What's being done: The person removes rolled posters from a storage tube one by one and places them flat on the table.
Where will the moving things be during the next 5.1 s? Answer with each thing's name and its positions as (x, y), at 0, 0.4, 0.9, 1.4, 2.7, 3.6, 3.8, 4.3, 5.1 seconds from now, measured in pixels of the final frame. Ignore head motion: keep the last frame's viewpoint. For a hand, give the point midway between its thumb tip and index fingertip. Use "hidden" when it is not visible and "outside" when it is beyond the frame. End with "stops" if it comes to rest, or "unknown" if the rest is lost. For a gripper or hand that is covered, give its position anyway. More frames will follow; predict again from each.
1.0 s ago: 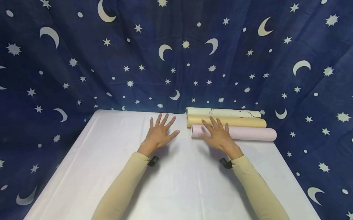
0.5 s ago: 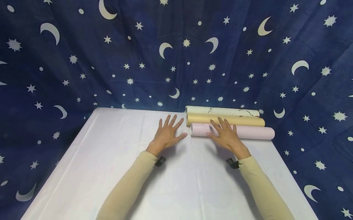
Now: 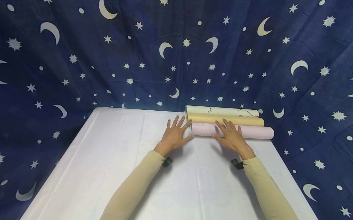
pink storage tube: (232, 131) (232, 131) (232, 131) (232, 131) (232, 133) (232, 134) (229, 134) (222, 136) (205, 143)
right hand: (216, 128) (219, 129) (223, 130) (226, 130) (231, 133) (227, 133) (224, 135) (216, 137) (201, 144)

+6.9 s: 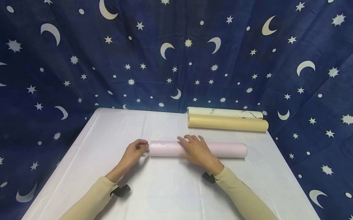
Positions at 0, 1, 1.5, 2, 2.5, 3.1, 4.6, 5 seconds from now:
pink storage tube: (198, 149) (199, 149) (199, 149) (199, 149) (199, 148) (199, 149) (206, 147) (209, 147)
right hand: (180, 147) (161, 148) (162, 148) (162, 148) (162, 149) (163, 149) (170, 146) (173, 145)

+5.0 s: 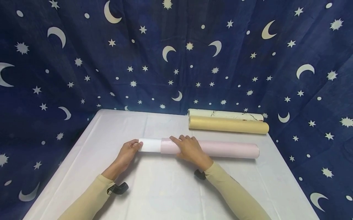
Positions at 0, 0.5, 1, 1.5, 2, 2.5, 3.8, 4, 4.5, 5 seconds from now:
pink storage tube: (210, 149) (214, 148) (217, 149) (221, 148) (224, 147) (226, 147) (234, 139) (233, 138) (232, 135) (231, 135)
photo poster with white back: (151, 145) (152, 145) (152, 144) (152, 144) (153, 143) (151, 143) (143, 135) (143, 135) (144, 134) (153, 136)
left hand: (143, 143) (140, 142) (137, 142) (133, 140) (129, 140) (123, 139) (107, 136) (108, 136) (109, 136) (116, 134)
right hand: (174, 146) (178, 146) (181, 146) (185, 146) (189, 146) (191, 145) (202, 137) (202, 135) (202, 133) (204, 126)

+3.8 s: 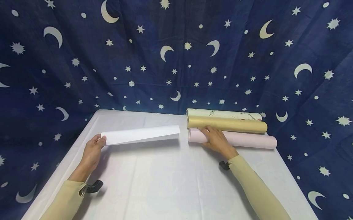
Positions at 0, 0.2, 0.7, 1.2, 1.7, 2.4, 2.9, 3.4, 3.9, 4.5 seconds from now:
photo poster with white back: (141, 135) (141, 135) (143, 135) (152, 136) (164, 136) (179, 136) (180, 134) (177, 142) (179, 129) (178, 125)
left hand: (105, 136) (106, 136) (107, 136) (114, 134) (130, 130) (147, 127) (149, 126) (145, 122) (149, 121) (165, 127)
right hand: (201, 136) (200, 135) (200, 133) (202, 125) (191, 135) (189, 140) (195, 136) (196, 137) (196, 133) (193, 129)

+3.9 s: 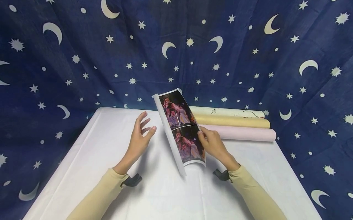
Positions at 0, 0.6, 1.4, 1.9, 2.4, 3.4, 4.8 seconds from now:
photo poster with white back: (181, 127) (180, 123) (178, 124) (177, 127) (176, 129) (174, 134) (154, 132)
left hand: (151, 119) (167, 126) (155, 124) (155, 125) (153, 128) (148, 133) (132, 130)
right hand: (198, 132) (196, 128) (201, 126) (201, 128) (201, 131) (198, 136) (176, 133)

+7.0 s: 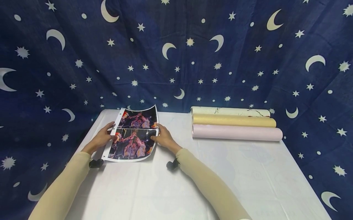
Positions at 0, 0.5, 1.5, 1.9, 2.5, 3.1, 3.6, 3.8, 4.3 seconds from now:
left hand: (115, 130) (112, 125) (126, 121) (135, 124) (149, 129) (167, 131) (179, 130) (181, 129) (187, 125)
right hand: (155, 131) (155, 128) (167, 128) (181, 130) (204, 130) (215, 128) (224, 125) (226, 125) (228, 123)

